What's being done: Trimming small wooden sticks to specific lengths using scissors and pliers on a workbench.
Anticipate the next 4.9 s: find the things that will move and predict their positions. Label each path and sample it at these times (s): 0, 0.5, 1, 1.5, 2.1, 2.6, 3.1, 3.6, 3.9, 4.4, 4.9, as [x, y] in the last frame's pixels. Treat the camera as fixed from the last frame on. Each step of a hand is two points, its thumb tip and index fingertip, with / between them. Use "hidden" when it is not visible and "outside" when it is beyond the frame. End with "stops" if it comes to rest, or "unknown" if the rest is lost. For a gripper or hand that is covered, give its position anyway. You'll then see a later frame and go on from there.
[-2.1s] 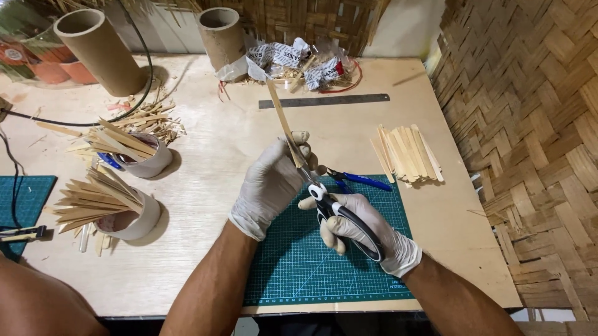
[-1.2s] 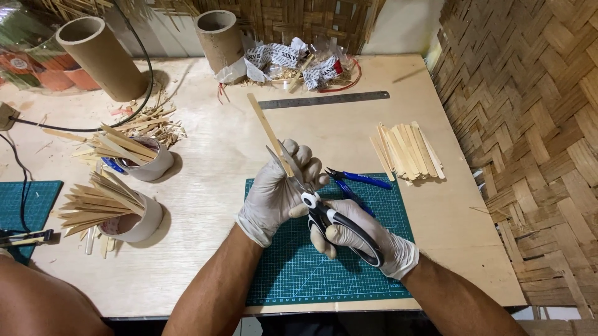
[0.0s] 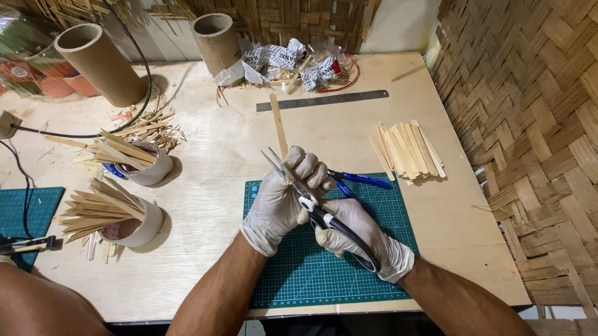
black and white scissors: [309, 204] [309, 205] [331, 189] [365, 152] [376, 154] [379, 155] [385, 152] [336, 178] [329, 181] stops
flat wooden stick: [281, 136] [282, 135] [256, 133] [315, 159] [304, 157] [309, 159] [303, 156] [280, 134] [278, 134] [281, 135] [283, 135]
left hand: [295, 152]/[288, 173] [295, 156]/[287, 174] [281, 147]/[279, 155] [337, 168]/[343, 165] [334, 165]/[333, 168] [336, 165]/[335, 164] [334, 165]/[334, 165] [302, 144]/[309, 157] [300, 145]/[306, 159] [305, 146]/[309, 163] [307, 147]/[313, 162]
right hand: [308, 239]/[312, 234] [306, 243]/[307, 233] [318, 229]/[315, 195] [339, 184]/[340, 158] [342, 178]/[357, 149] [343, 178]/[359, 152] [346, 172]/[364, 147] [323, 203]/[328, 200] [312, 207]/[320, 208] [315, 207]/[325, 210] [316, 207]/[324, 210]

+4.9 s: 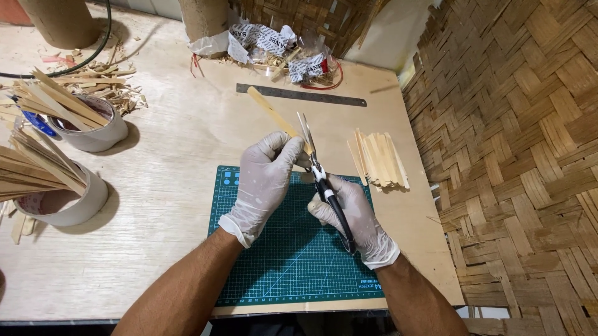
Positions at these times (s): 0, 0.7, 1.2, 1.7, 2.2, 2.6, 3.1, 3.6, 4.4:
flat wooden stick: [279, 119] [278, 122] [276, 123] [275, 122] [283, 118] [286, 100] [300, 107] [306, 106] [309, 117]
left hand: [303, 136]/[307, 153] [303, 141]/[306, 157] [301, 140]/[304, 158] [300, 140]/[302, 157] [311, 141]/[311, 152] [298, 138]/[300, 147] [304, 144]/[306, 152] [307, 145]/[310, 150] [314, 150]/[314, 159]
right hand: [302, 200]/[308, 204] [301, 204]/[306, 186] [302, 205]/[309, 184] [302, 201]/[309, 183] [304, 191]/[310, 170] [305, 204]/[304, 178] [307, 205]/[303, 182] [308, 201]/[306, 183] [314, 199]/[304, 192]

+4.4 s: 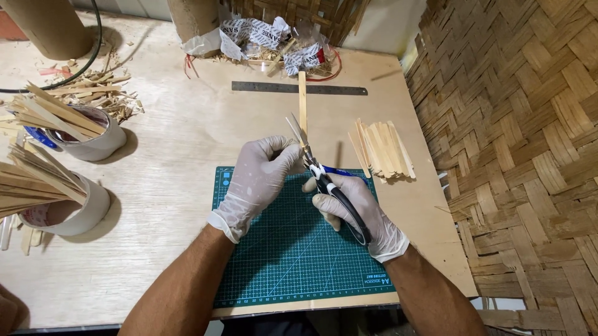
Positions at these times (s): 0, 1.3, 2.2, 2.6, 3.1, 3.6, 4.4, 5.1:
black and white scissors: [319, 173] [317, 170] [308, 182] [303, 189] [288, 203] stops
flat wooden stick: [303, 112] [307, 101] [285, 115] [255, 113] [217, 99] [265, 123] [282, 137] [289, 141]
left hand: [310, 146]/[311, 155] [310, 145]/[304, 148] [271, 114]/[296, 111] [260, 110]/[268, 106] [211, 90]/[212, 102] [266, 123]/[259, 124] [286, 133]/[278, 138] [296, 137]/[290, 140]
right hand: [313, 197]/[304, 190] [310, 199]/[304, 185] [313, 209]/[293, 199] [302, 222]/[284, 195] [303, 244]/[301, 195] [303, 134]/[311, 117] [313, 133]/[318, 130] [320, 132]/[325, 131]

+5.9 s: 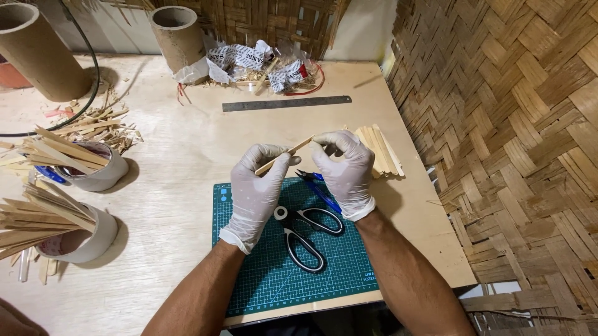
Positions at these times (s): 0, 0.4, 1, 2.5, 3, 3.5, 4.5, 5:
flat wooden stick: [284, 156] [279, 153] [292, 157] [285, 154] [318, 154] [302, 185] [293, 182] [280, 174]
left hand: [291, 155]/[288, 152] [283, 149]/[281, 148] [297, 159]/[295, 154] [294, 158]/[288, 149] [315, 176]/[316, 156] [293, 151]/[297, 158] [297, 182]/[293, 183] [287, 181]/[284, 159]
right hand: [309, 141]/[314, 141] [312, 139]/[315, 136] [321, 138]/[321, 139] [301, 169]/[293, 165] [338, 131]/[345, 136] [304, 165]/[303, 163] [301, 189]/[301, 186] [293, 178]/[292, 174]

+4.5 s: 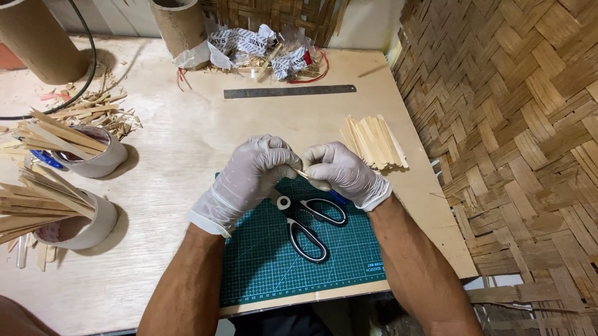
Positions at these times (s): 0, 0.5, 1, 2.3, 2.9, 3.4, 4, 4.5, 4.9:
flat wooden stick: [299, 172] [285, 163] [297, 156] [330, 143] [308, 164] [208, 93] [209, 89] [259, 110] [124, 139]
left hand: [303, 172]/[299, 173] [292, 171]/[290, 148] [300, 163]/[300, 159] [327, 171]/[330, 151] [291, 155]/[298, 162] [214, 110]/[221, 110] [218, 105]/[232, 104] [268, 122]/[266, 112] [275, 131]/[264, 116]
right hand: [306, 179]/[307, 177] [298, 168]/[297, 164] [311, 143]/[310, 148] [336, 124]/[343, 123] [326, 147]/[324, 146] [382, 143]/[383, 156] [277, 57]/[277, 52] [255, 71]/[258, 69] [137, 119]/[135, 114]

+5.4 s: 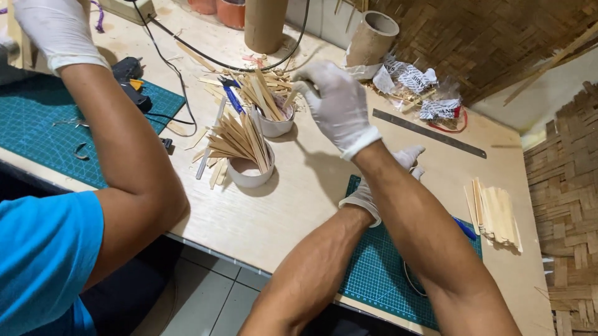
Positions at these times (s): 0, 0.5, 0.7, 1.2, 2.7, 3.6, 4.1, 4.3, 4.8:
black and white scissors: [409, 277] [409, 277] [409, 277] [409, 277] [409, 277] [389, 228] [440, 180] [469, 170] [425, 188]
flat wooden stick: hidden hidden hidden hidden [508, 188] [410, 131] [378, 107] [394, 118] [420, 133]
left hand: [387, 151]/[384, 131] [396, 156]/[396, 142] [409, 167]/[410, 155] [411, 169]/[402, 172] [427, 180]/[435, 170] [423, 141]/[424, 153] [389, 111]/[394, 126] [403, 126]/[405, 140] [429, 145]/[427, 158]
right hand: [295, 84]/[295, 80] [290, 99]/[296, 47] [369, 125]/[367, 116] [500, 217]/[503, 213] [507, 215]/[507, 203] [406, 272]/[420, 234] [456, 226]/[449, 197] [474, 209]/[466, 191] [430, 231]/[423, 192]

